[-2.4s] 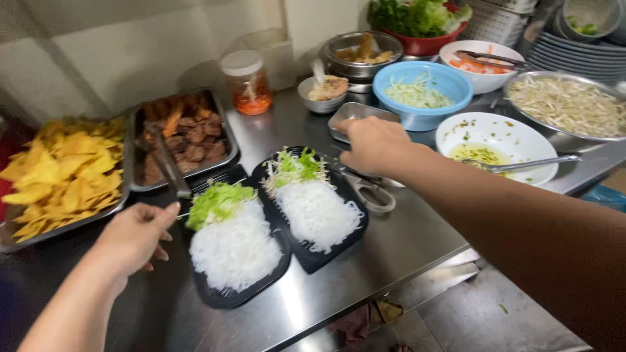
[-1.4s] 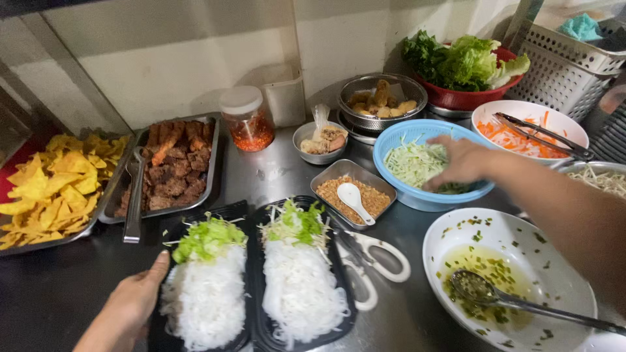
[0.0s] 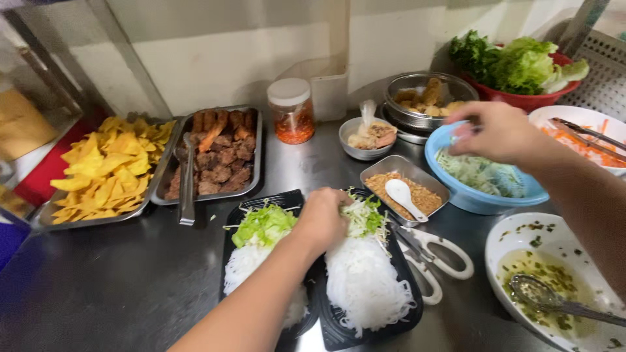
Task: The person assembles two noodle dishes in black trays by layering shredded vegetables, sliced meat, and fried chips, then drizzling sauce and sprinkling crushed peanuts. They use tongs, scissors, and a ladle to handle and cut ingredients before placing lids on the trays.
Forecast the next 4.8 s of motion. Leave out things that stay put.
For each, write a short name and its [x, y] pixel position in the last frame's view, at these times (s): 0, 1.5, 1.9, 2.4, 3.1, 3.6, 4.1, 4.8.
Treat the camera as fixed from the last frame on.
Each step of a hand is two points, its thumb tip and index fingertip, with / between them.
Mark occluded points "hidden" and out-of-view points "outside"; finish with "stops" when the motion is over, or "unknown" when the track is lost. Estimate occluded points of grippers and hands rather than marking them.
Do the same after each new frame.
black tray of noodles: [260, 266] [260, 266] [260, 266] [260, 266] [260, 266] [259, 275] [220, 286] [527, 180]
handful of shredded cucumber: [460, 149] [263, 217] [248, 229] [275, 227] [275, 227] [275, 227] [230, 232] [533, 122]
dark metal tongs: [592, 137] [592, 137] [592, 137] [592, 137] [588, 130] [589, 131] outside [609, 148]
left hand: [345, 220]/[350, 199] [256, 224]/[246, 202] [257, 232]/[253, 218] [270, 193]/[274, 186] [201, 297]/[180, 289] [214, 276]/[218, 276] [171, 306]/[175, 300] [458, 166]/[485, 166]
right hand: [453, 157]/[454, 129] [276, 220]/[271, 202] [268, 224]/[257, 198] [348, 162]/[333, 141] [605, 156]/[591, 126] [576, 130]/[610, 132] [605, 120]/[615, 95] [617, 159]/outside

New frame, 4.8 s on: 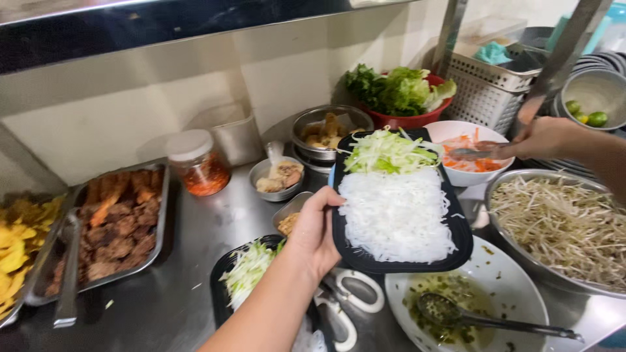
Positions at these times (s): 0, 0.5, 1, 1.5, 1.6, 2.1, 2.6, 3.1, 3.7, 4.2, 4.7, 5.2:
black tray of noodles: [396, 203] [432, 179] [432, 182] [437, 179] [442, 180] [476, 158] [421, 167] [221, 284] outside stops
black tray of noodles: [252, 293] [252, 293] [252, 293] [252, 293] [252, 293] [252, 293] [252, 293] [252, 293] [252, 293] [279, 316] [237, 319] [396, 185]
handful of shredded cucumber: [389, 152] [420, 140] [419, 144] [419, 137] [423, 139] [452, 120] [403, 131] [215, 220] [128, 337] stops
dark metal tongs: [484, 152] [496, 127] [482, 123] [498, 111] [515, 84] [526, 114] [481, 100] [415, 95] [421, 142] [440, 128] [490, 137] [492, 144]
portion of pickled carrot and radish: [460, 154] [469, 130] [437, 118] [433, 118] [440, 120] [469, 104] [414, 115] [233, 193] [141, 320] stops
left hand: [343, 197]/[370, 191] [381, 177]/[402, 169] [384, 178]/[404, 172] [384, 178]/[411, 168] [386, 178]/[413, 167] [414, 159]/[438, 149] [371, 169]/[393, 155] [182, 283]/[220, 264] outside [242, 317]/[227, 311] [183, 317]/[193, 307] [342, 171]/[369, 172]
right hand: [494, 159]/[523, 155] [516, 134]/[530, 138] [513, 127]/[514, 130] [519, 127]/[536, 115] [536, 104]/[542, 106] [527, 124]/[539, 132] [474, 124]/[500, 101] [430, 89]/[430, 119] [433, 143]/[442, 165] [450, 135]/[472, 145] [493, 146]/[513, 151] [502, 155]/[523, 157]

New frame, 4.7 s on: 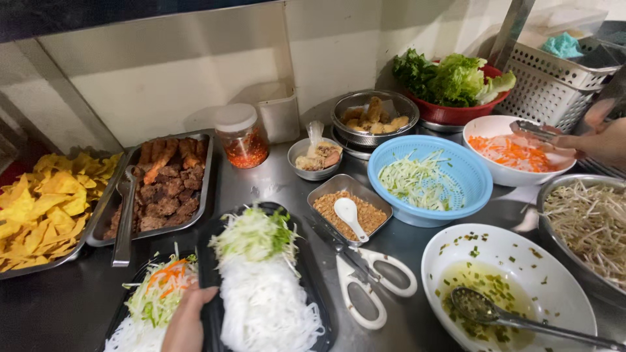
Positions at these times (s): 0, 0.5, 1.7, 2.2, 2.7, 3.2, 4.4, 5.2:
black tray of noodles: [264, 291] [440, 173] [489, 167] [487, 165] [491, 169] [492, 168] [482, 168] [288, 308]
dark metal tongs: [540, 133] [541, 141] [533, 111] [566, 93] [504, 106] [552, 86] [532, 67] [519, 116]
portion of pickled carrot and radish: hidden [509, 144] [500, 111] [493, 110] [490, 103] [504, 109] [491, 117] [291, 248]
left hand: [211, 284]/[221, 275] [383, 155]/[411, 158] [439, 146]/[468, 147] [439, 141]/[468, 145] [443, 141]/[475, 144] [444, 140]/[475, 144] [432, 144]/[463, 146] [239, 303]/[254, 302]
right hand: [541, 143]/[563, 150] [552, 154]/[576, 158] [549, 128]/[551, 133] [559, 122]/[589, 110] [520, 132]/[534, 105] [556, 105]/[577, 86] [567, 81]/[573, 57] [515, 114]/[521, 104]

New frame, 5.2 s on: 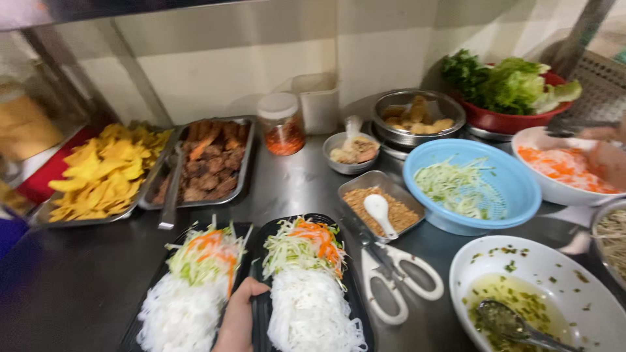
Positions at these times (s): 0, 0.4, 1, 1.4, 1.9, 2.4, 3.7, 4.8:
dark metal tongs: [582, 129] [572, 133] [539, 155] stops
white-handled kitchen scissors: [389, 269] [389, 269] [389, 269] [395, 265] [394, 262] [443, 265] [269, 209] [267, 340]
silver serving tongs: [172, 188] [172, 188] [172, 188] [172, 188] [181, 169] [162, 178] [90, 173] [182, 341]
orange grilled sausage: [204, 141] [204, 141] [204, 141] [204, 141] [204, 141] [204, 141] [137, 133] [225, 257]
left hand: [263, 281]/[276, 283] [263, 268]/[276, 271] [247, 249]/[251, 226] [280, 263]/[266, 252] [208, 189]/[170, 177] [172, 175]/[169, 184] [114, 197]/[108, 197] outside
right hand: [578, 127]/[586, 117] [560, 135]/[570, 125] [457, 189]/[459, 180] [402, 258]/[407, 253] [403, 277]/[408, 250] [447, 292]/[455, 258] [262, 226]/[263, 246] [257, 350]/[256, 341]

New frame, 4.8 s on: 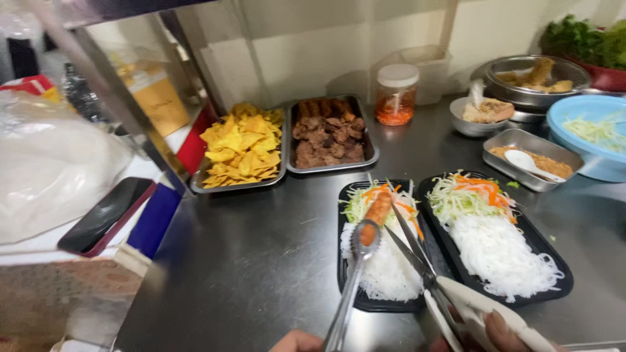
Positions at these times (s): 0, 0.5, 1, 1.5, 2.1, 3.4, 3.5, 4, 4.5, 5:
white-handled kitchen scissors: [435, 286] [413, 273] [416, 284] [401, 295] [399, 283] [403, 290] [405, 297] [404, 310] [397, 296] [396, 299]
silver serving tongs: [350, 288] [341, 289] [331, 290] [319, 292] [291, 289] [297, 308] [295, 306] [299, 293] [287, 294] [287, 293]
orange grilled sausage: [376, 215] [376, 223] [377, 232] [378, 243] [371, 242] [372, 241] [372, 237] [376, 235] [372, 236] [377, 232]
right hand: [459, 282]/[429, 285] [449, 284]/[426, 286] [434, 296]/[419, 301] [410, 298]/[395, 307] [421, 257]/[392, 307] [403, 277]/[392, 300] [409, 279]/[391, 311] [410, 288]/[396, 317] [398, 282]/[389, 306] [407, 284]/[387, 326]

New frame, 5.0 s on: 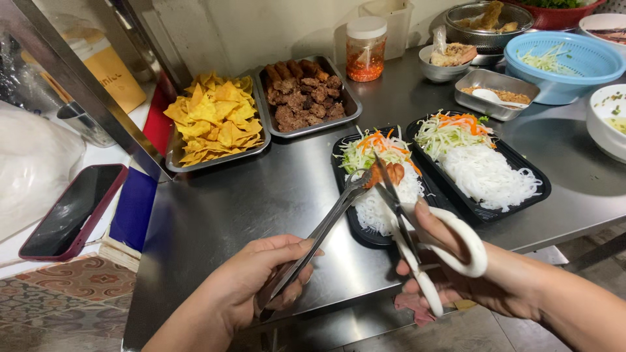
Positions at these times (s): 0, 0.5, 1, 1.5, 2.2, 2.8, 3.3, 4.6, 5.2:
white-handled kitchen scissors: [411, 230] [401, 230] [399, 227] [397, 223] [432, 213] [409, 176] [405, 171] [400, 106] [435, 90]
silver serving tongs: [315, 240] [319, 236] [314, 241] [307, 240] [304, 188] [267, 89] [259, 92] [302, 131] [292, 133]
orange grilled sausage: hidden hidden hidden hidden hidden hidden [281, 75] [340, 31] [349, 5]
left hand: [305, 245]/[314, 255] [309, 240]/[315, 251] [306, 243]/[308, 258] [297, 246]/[301, 254] [285, 208]/[274, 199] [271, 79]/[266, 88] [263, 92]/[261, 97] [286, 154]/[300, 160] [268, 155]/[294, 157]
right hand: [421, 213]/[406, 257] [413, 217]/[399, 257] [398, 214]/[396, 250] [398, 213]/[396, 246] [446, 194]/[429, 237] [408, 154]/[402, 185] [414, 145]/[381, 171] [429, 74]/[374, 131] [490, 55]/[408, 111]

